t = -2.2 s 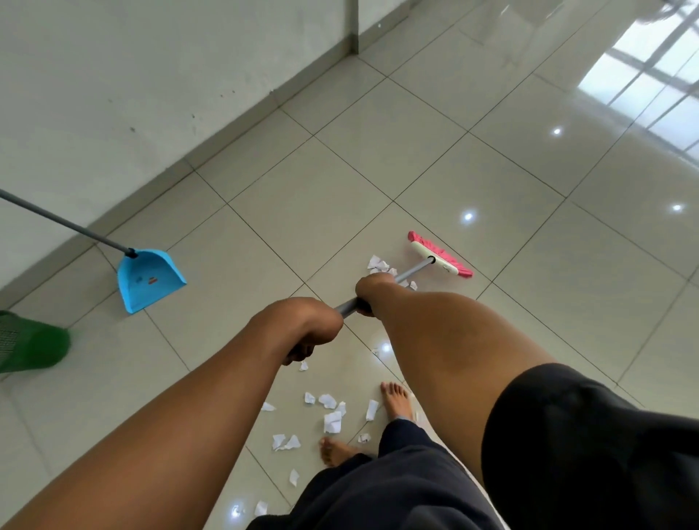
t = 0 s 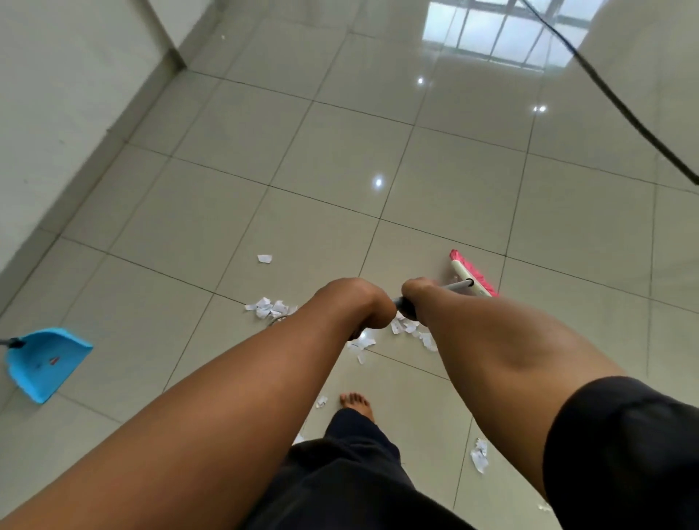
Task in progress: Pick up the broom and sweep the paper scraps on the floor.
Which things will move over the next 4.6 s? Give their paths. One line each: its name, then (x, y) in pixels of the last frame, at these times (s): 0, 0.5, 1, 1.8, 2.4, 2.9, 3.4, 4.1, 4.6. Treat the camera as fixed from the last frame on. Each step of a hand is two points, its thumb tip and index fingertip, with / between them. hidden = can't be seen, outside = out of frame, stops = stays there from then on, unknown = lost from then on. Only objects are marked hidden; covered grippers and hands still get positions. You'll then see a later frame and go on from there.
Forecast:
pink and white broom with grey handle: hidden hidden (272, 371) (228, 493) (465, 488) (348, 471) outside outside outside

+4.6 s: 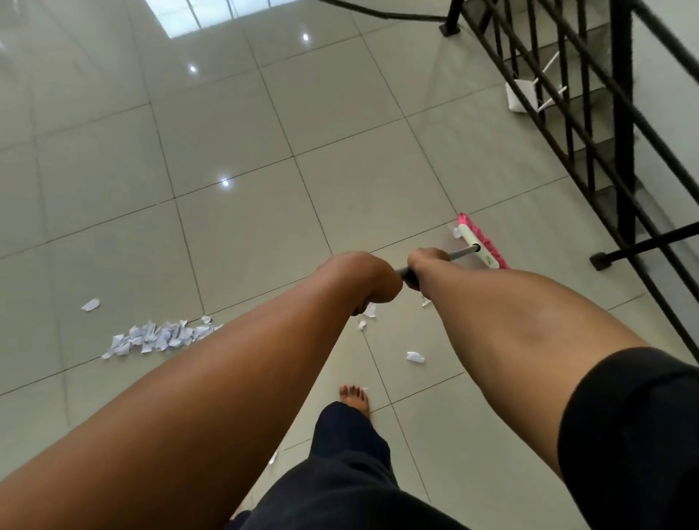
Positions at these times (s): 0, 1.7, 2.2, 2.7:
pink and white broom with grey handle: (452, 256) hidden hidden outside

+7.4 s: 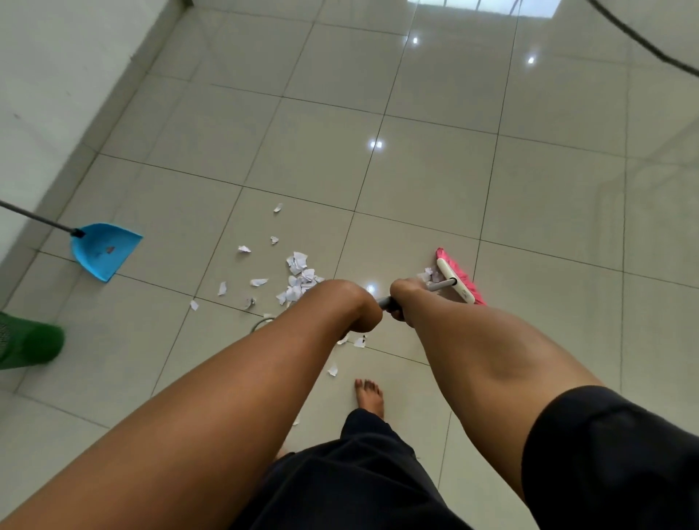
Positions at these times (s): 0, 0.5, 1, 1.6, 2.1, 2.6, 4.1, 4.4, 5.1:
pink and white broom with grey handle: hidden hidden (196, 375) (351, 406) (530, 416) (442, 396) (171, 181) (159, 170) (111, 286)
pile of white paper scraps: (301, 282) (301, 282) (278, 302) (296, 288) (296, 288) (296, 288) (296, 288) (296, 288) (269, 266)

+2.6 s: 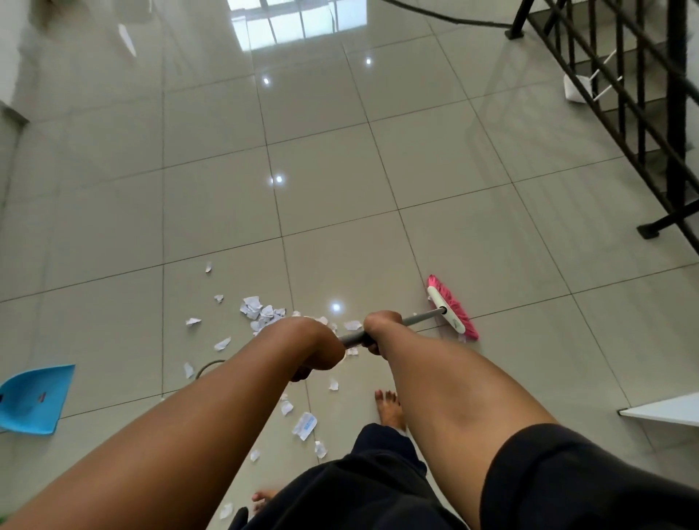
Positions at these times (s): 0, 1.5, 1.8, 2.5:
pink and white broom with grey handle: (413, 319) (78, 265) (60, 263) (57, 398)
pile of white paper scraps: (263, 316) (263, 316) (263, 316) (223, 318)
left hand: (324, 349)/(317, 347) outside outside outside
right hand: (374, 328)/(377, 336) (92, 310)/(86, 313) (78, 304)/(67, 300) (86, 447)/(87, 443)

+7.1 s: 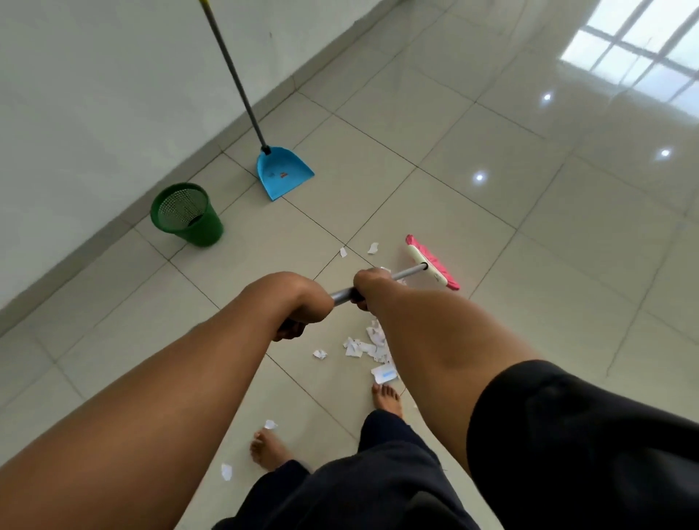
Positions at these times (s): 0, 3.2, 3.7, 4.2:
pink and white broom with grey handle: (399, 275) hidden (307, 377) (295, 261)
pile of white paper scraps: (377, 344) hidden (367, 393) (367, 393)

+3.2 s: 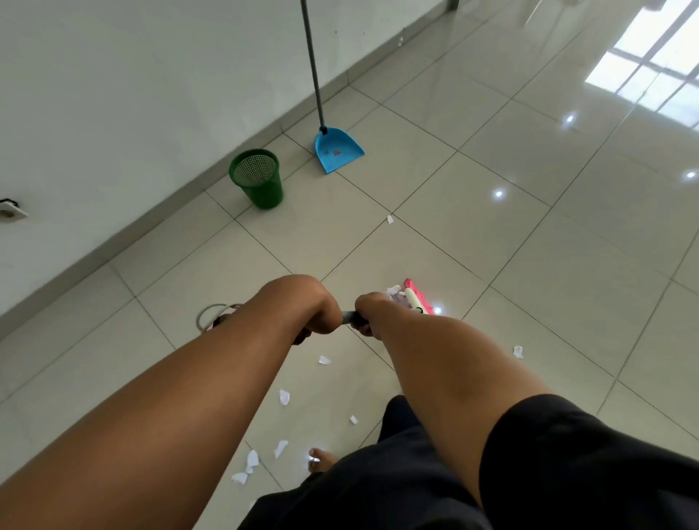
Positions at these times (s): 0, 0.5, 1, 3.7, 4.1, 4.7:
pink and white broom with grey handle: hidden (409, 234) (398, 154) hidden hidden (326, 407)
pile of white paper scraps: hidden (405, 351) (405, 351) (405, 351) (393, 347) (373, 339)

